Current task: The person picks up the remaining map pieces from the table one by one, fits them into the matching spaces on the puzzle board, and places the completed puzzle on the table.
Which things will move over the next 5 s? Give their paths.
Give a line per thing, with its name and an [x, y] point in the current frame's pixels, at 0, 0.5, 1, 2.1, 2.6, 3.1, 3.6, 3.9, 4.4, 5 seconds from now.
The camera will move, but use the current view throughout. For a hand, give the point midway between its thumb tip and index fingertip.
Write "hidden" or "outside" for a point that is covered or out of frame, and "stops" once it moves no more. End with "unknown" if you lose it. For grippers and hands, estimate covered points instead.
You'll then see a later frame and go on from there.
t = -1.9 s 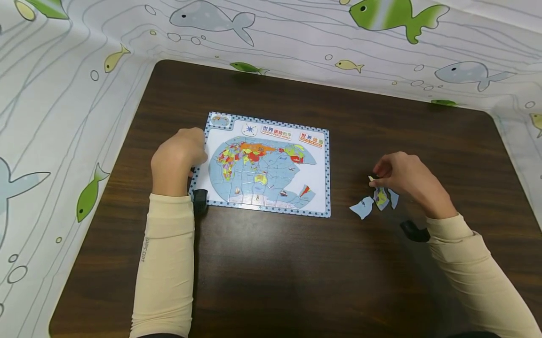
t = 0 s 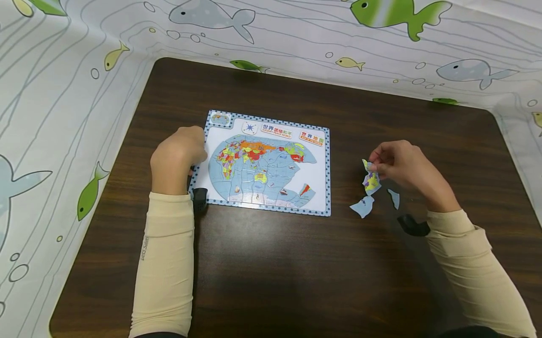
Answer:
yellow-green South America puzzle piece: [371, 180] [359, 177] [351, 174] [326, 173] [315, 177] stops
right hand: [369, 167] [356, 164] [348, 161] [320, 159] [305, 164] [301, 164] [301, 164] [301, 164] [301, 165] [312, 161]

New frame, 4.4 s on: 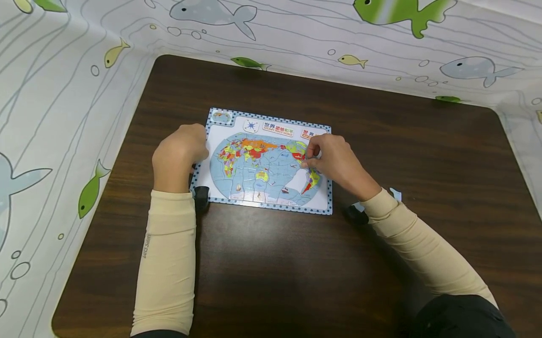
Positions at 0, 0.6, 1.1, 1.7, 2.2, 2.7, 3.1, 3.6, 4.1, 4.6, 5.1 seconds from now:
wide blue ocean puzzle piece: [358, 207] [358, 207] [358, 207] [358, 207] [358, 207] [367, 206] [367, 210] [368, 204] [364, 192] [346, 185] [329, 180]
right hand: [303, 164] [314, 160] [340, 164] [353, 177] [363, 192] [365, 199] [367, 207] [368, 200] [366, 188] [348, 178] [333, 174]

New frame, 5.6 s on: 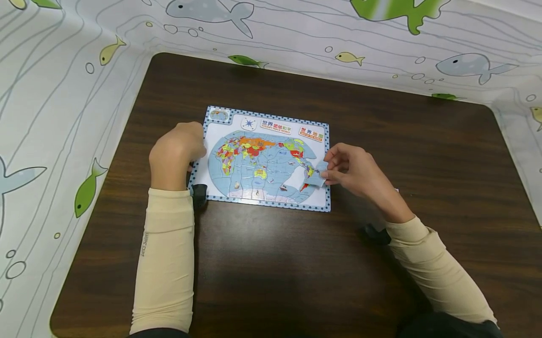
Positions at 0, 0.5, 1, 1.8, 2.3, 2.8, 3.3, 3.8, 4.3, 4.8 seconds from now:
wide blue ocean puzzle piece: [316, 177] [296, 180] stops
right hand: [321, 171] [304, 172] [300, 174] [298, 177] [301, 175] [320, 175] [337, 176] [376, 178] [395, 187] [393, 191]

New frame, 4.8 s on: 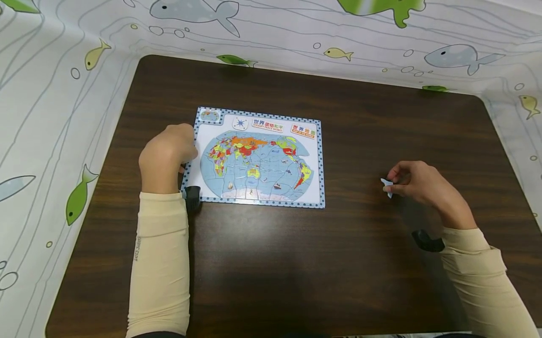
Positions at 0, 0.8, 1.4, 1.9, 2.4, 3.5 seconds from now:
narrow blue ocean puzzle piece: [388, 187] [371, 174] [346, 166] [325, 163] [312, 161] [307, 162]
right hand: [386, 185] [370, 173] [347, 166] [324, 162] [311, 159] [305, 159]

